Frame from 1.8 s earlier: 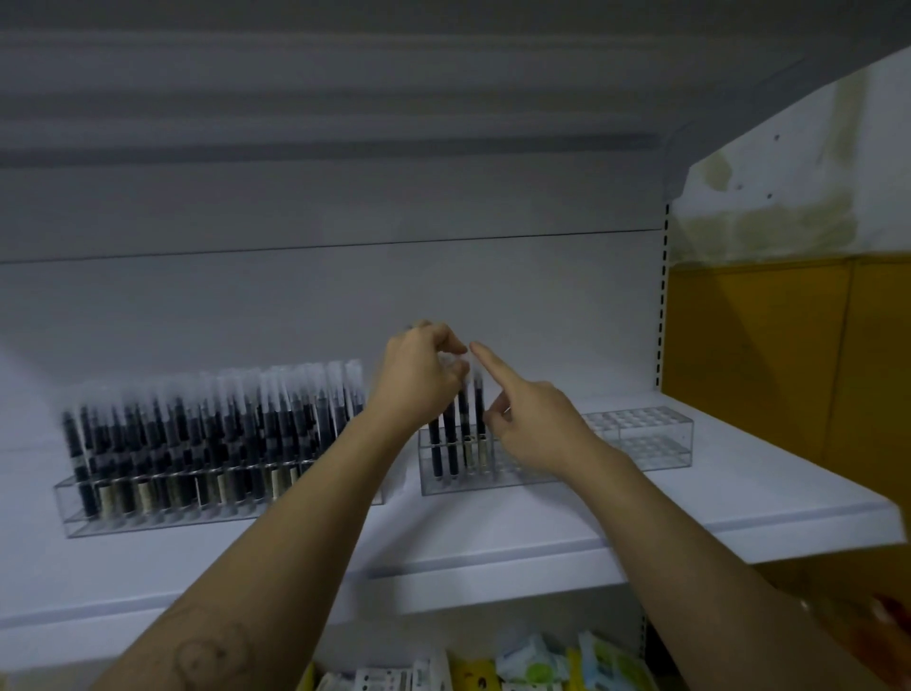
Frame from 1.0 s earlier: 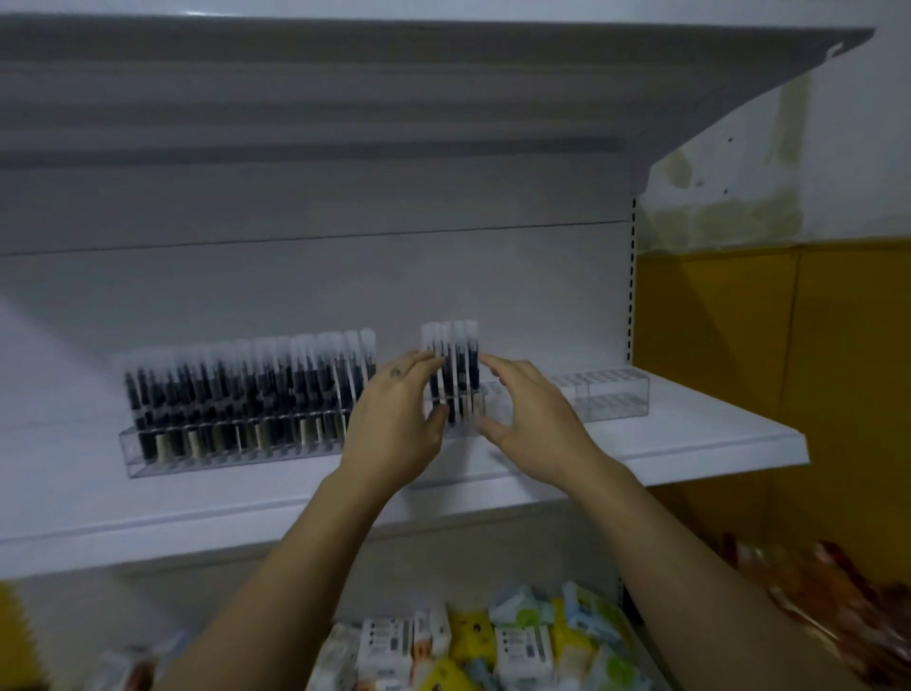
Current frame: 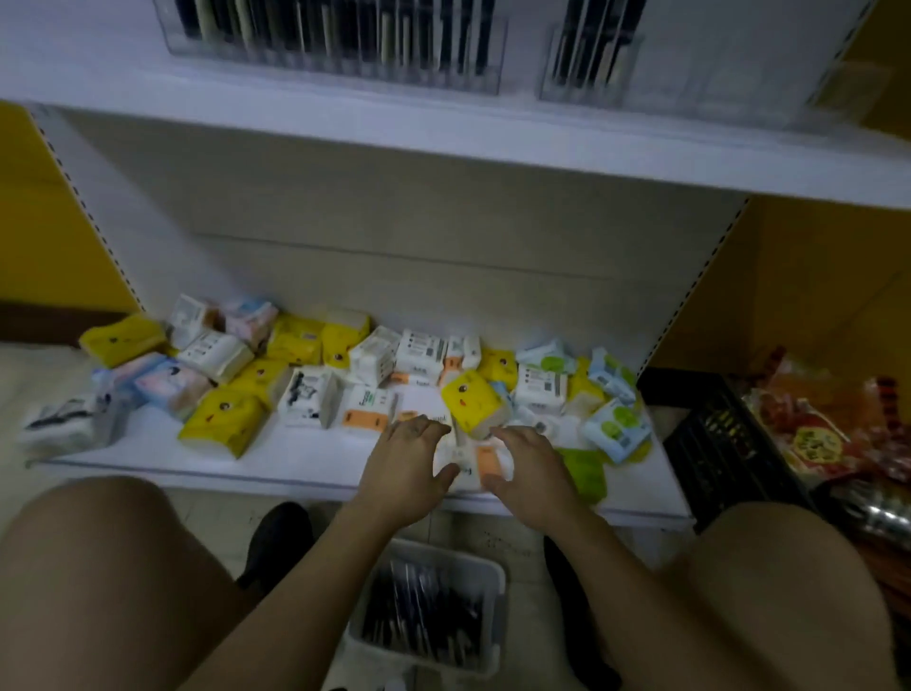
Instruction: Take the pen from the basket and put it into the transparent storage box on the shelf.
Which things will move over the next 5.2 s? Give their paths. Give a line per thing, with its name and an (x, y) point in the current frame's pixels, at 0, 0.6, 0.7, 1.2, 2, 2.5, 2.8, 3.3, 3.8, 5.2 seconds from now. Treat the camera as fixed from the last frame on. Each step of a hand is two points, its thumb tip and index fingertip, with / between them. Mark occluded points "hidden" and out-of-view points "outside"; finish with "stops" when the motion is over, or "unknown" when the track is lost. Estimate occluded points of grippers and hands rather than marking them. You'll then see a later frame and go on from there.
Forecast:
black pen with clear cap: hidden hidden hidden hidden hidden hidden hidden (425, 553) (461, 453) outside
black pen with cream end: hidden hidden hidden hidden hidden hidden hidden (467, 550) (523, 449) outside
left hand: (460, 462)/(449, 423) (429, 570)/(422, 570) (420, 586)/(415, 591) (439, 621)/(434, 614) (405, 615)/(410, 614) (393, 585)/(402, 584) (392, 564)/(403, 573) (432, 529)/(437, 540) (491, 393)/(492, 408) outside
right hand: (480, 472)/(491, 424) (475, 598)/(469, 579) (476, 608)/(471, 591) (470, 613)/(475, 608) (446, 624)/(448, 620) (447, 616)/(447, 605) (444, 605)/(443, 610) (458, 541)/(455, 546) (506, 413)/(504, 414) outside

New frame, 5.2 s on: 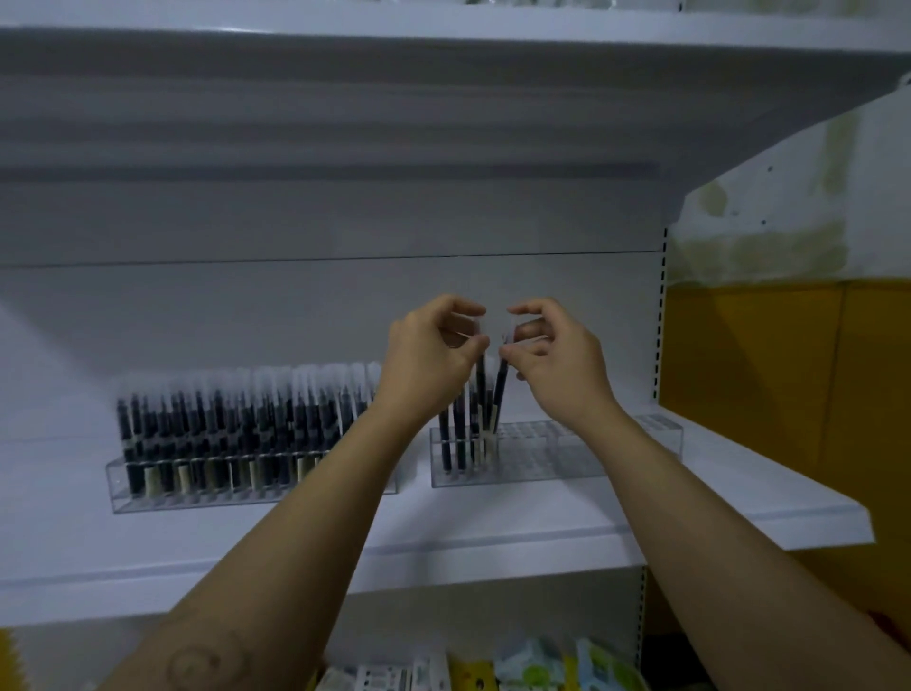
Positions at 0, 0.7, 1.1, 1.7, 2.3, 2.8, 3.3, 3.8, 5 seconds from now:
black pen with clear cap: (481, 378) (474, 404) (473, 409) hidden hidden hidden hidden hidden hidden
black pen with cream end: (500, 388) (486, 410) (488, 415) (488, 415) (488, 415) hidden hidden hidden hidden
left hand: (487, 332)/(484, 311) (473, 357)/(473, 345) (470, 351)/(471, 346) (462, 413)/(457, 364) (452, 675)/(440, 606) outside outside outside outside
right hand: (501, 345)/(508, 311) (484, 400)/(478, 350) (500, 406)/(488, 348) (499, 423)/(498, 358) (487, 675)/(486, 604) outside outside outside outside

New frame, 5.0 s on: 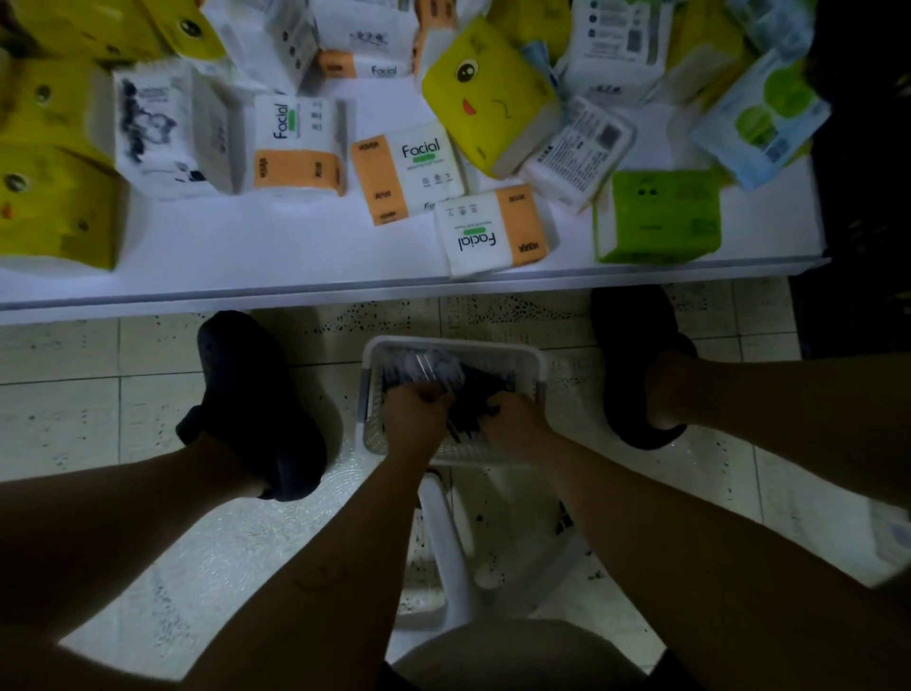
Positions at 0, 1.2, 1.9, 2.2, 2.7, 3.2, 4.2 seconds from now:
black pen with clear cap: hidden (454, 373) (610, 285) hidden hidden hidden hidden
black pen with cream end: hidden (504, 386) (727, 277) hidden hidden hidden hidden
left hand: (446, 400)/(448, 404) (469, 352)/(472, 367) (720, 106)/outside unknown
right hand: (487, 418)/(486, 427) (497, 382)/(507, 344) (753, 190)/outside unknown

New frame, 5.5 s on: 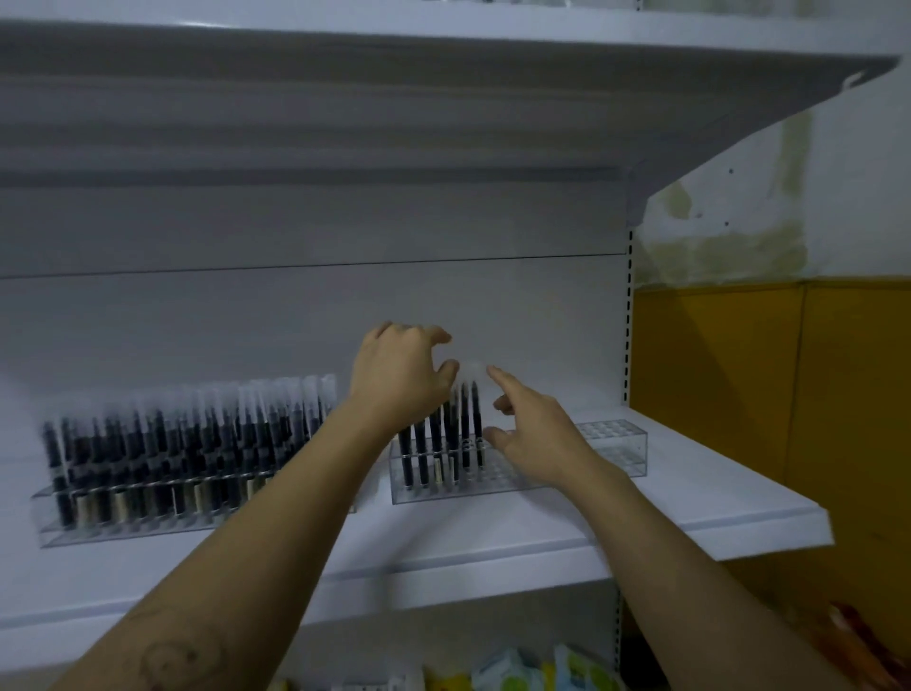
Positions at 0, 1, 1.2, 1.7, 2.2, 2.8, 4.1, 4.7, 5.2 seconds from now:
left hand: (456, 353)/(445, 325) outside outside outside outside outside outside outside outside
right hand: (481, 426)/(489, 359) outside outside outside outside outside outside outside outside

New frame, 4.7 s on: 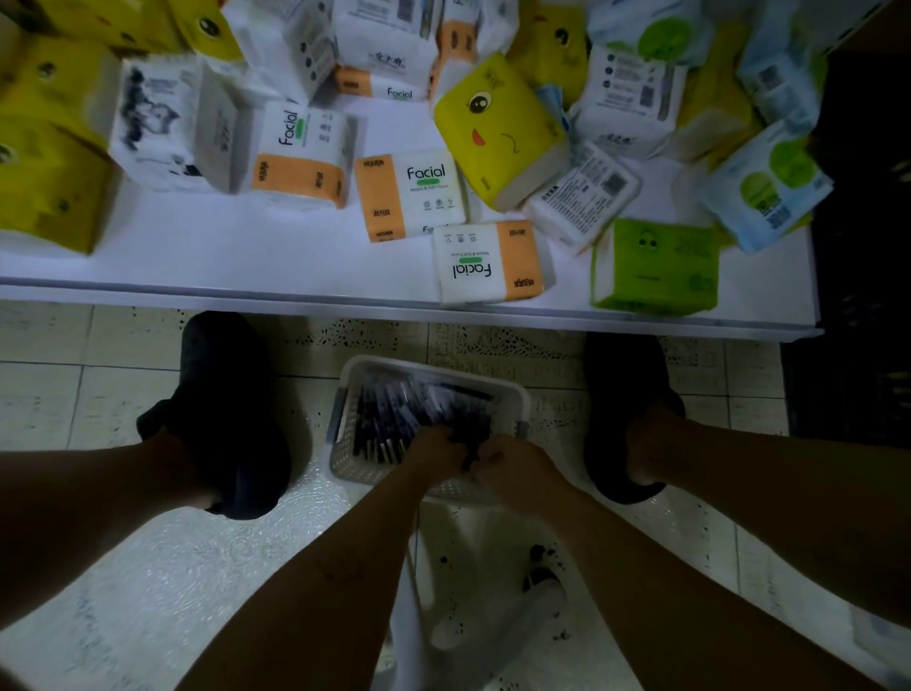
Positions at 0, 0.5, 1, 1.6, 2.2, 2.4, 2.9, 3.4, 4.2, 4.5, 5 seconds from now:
black pen with cream end: hidden hidden hidden (409, 479) (393, 460) (398, 433) (431, 412) hidden hidden hidden hidden
black pen with clear cap: hidden hidden hidden hidden hidden (491, 422) (554, 367) hidden hidden hidden hidden
left hand: (460, 447)/(460, 450) (433, 435)/(435, 426) (432, 447)/(437, 455) (414, 445)/(396, 399) (394, 417)/(391, 384) (412, 400)/(409, 372) (461, 345)/(432, 243) unknown
right hand: (474, 458)/(476, 458) (461, 455)/(464, 456) (464, 447)/(466, 444) (444, 461)/(443, 442) (464, 441)/(468, 452) (473, 428)/(479, 417) (529, 358)/(504, 376) unknown

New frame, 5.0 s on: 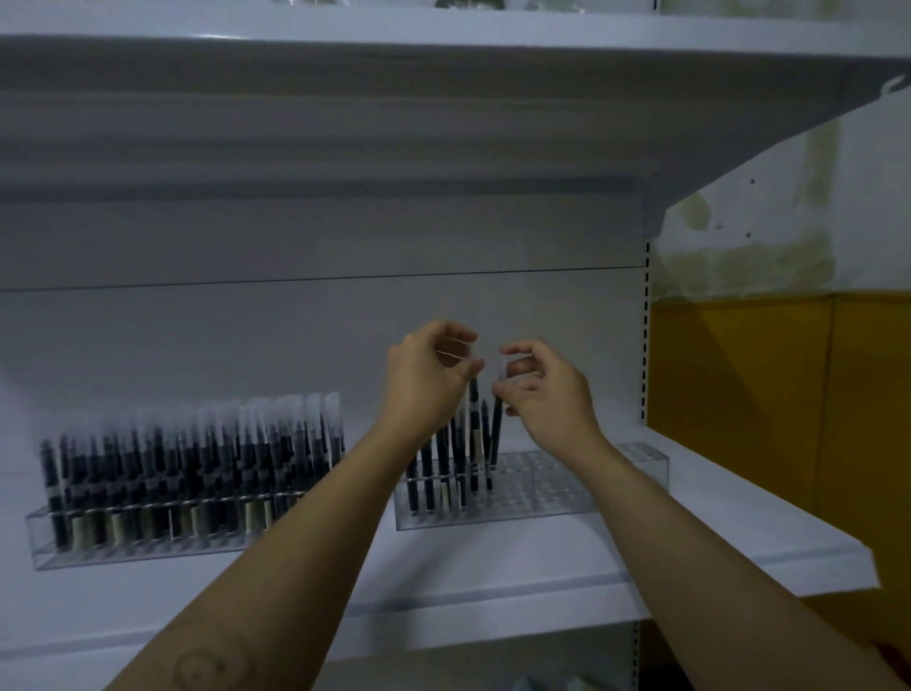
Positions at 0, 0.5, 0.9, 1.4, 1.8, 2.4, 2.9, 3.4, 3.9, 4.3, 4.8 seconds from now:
black pen with cream end: (474, 403) (477, 429) (475, 443) (475, 451) (475, 451) (475, 451) hidden hidden hidden hidden hidden
black pen with clear cap: (497, 416) (491, 447) (489, 447) (489, 447) (489, 447) (489, 447) hidden hidden hidden hidden hidden
left hand: (482, 355)/(477, 338) (487, 375)/(484, 363) (476, 398)/(473, 376) (457, 477)/(448, 413) outside/(413, 646) outside outside outside outside outside outside
right hand: (494, 382)/(499, 353) (496, 447)/(486, 367) (504, 458)/(486, 372) (484, 507)/(494, 410) outside/(469, 608) outside outside outside outside outside outside

